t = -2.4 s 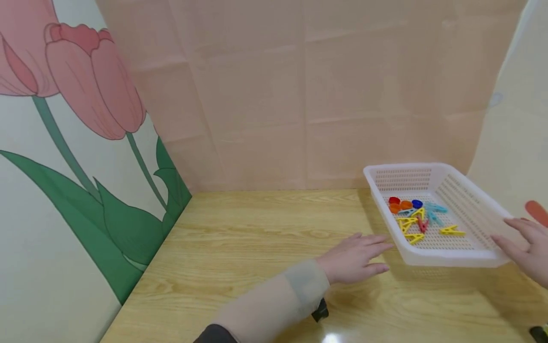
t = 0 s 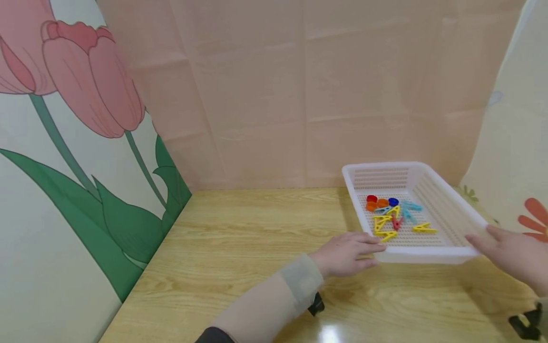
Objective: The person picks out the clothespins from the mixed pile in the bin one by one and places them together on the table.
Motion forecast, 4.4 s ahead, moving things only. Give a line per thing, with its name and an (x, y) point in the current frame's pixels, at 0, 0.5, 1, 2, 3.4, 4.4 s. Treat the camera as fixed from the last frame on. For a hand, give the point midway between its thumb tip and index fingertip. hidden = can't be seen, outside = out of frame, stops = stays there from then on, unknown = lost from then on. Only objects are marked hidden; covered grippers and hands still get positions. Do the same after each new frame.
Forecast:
white plastic basket: (416, 212) (420, 211) (422, 211) (428, 209) (400, 217) (397, 217)
left hand: (394, 256) (394, 255) (393, 255) (393, 252) (361, 260) (362, 260)
right hand: (494, 231) (494, 234) (493, 235) (493, 238) (466, 235) (454, 221)

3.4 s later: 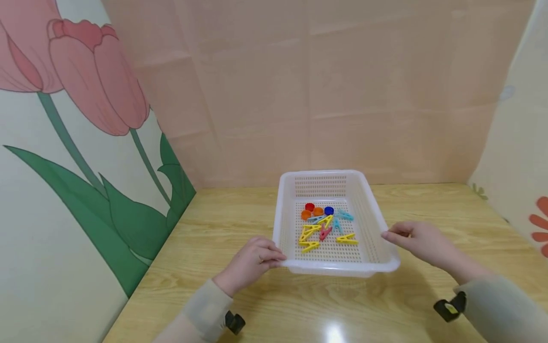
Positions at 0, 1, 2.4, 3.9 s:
left hand: (293, 263) (294, 264) (293, 265) (323, 195)
right hand: (394, 238) (388, 224) (391, 228) (390, 228)

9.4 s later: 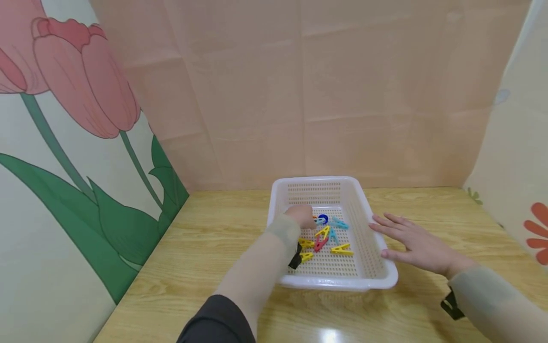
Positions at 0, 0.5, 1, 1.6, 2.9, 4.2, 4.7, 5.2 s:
light blue clothespin: (319, 220) (313, 200) (292, 186) (258, 185) (255, 216) (254, 221) stops
left hand: (324, 225) (319, 206) (299, 190) (269, 191) (265, 223) (263, 226) (262, 223) (260, 205)

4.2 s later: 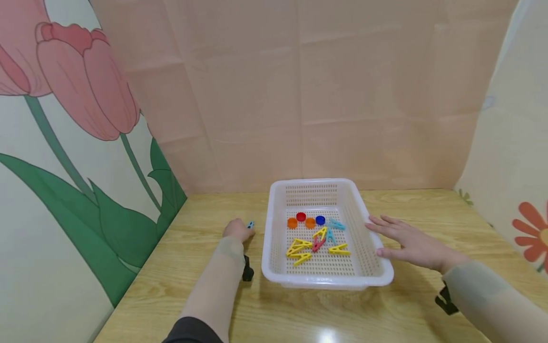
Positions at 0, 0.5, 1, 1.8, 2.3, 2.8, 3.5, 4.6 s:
left hand: (259, 230) (258, 227) (256, 209) (294, 190) (330, 195) (334, 208) (333, 225) (328, 242)

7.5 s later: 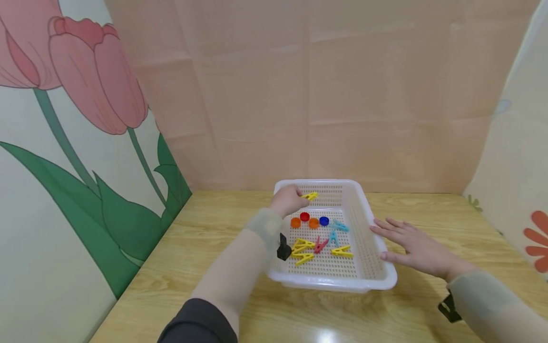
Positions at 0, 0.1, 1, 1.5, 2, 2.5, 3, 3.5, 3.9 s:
yellow clothespin: (310, 196) (305, 194) (260, 193) (246, 207) (243, 212) (239, 217) (240, 219) stops
left hand: (315, 203) (311, 201) (267, 200) (254, 212) (250, 219) (246, 222) (248, 224) stops

